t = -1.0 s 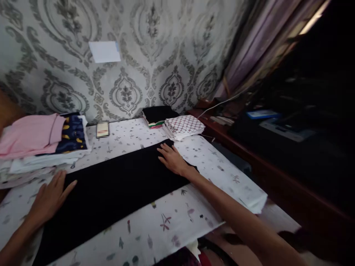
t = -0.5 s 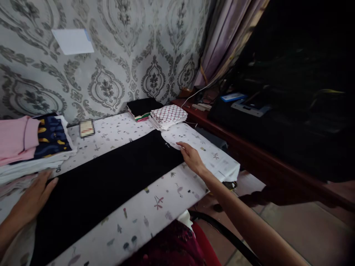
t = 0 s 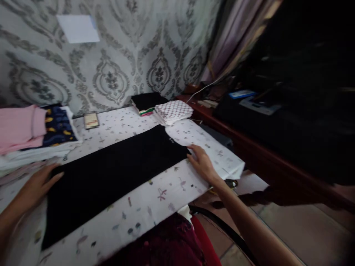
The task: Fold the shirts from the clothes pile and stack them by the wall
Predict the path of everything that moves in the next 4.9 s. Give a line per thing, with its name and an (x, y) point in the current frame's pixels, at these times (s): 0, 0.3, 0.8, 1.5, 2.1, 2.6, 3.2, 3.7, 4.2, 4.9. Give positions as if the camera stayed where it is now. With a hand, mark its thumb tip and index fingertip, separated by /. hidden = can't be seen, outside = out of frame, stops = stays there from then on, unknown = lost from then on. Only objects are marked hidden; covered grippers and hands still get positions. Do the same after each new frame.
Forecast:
black shirt: (111, 171) (111, 171) (111, 171) (111, 171) (111, 171) (146, 157) (141, 156) (105, 172) (103, 177) (103, 175)
right hand: (189, 154)/(186, 147) (141, 183)/(135, 179) (64, 233)/(62, 235) (177, 156)/(175, 152) (189, 151)/(187, 145) (190, 153)/(188, 148) (187, 148)/(192, 150) (148, 156)/(147, 156) (114, 185)/(111, 194) (101, 203)/(105, 201)

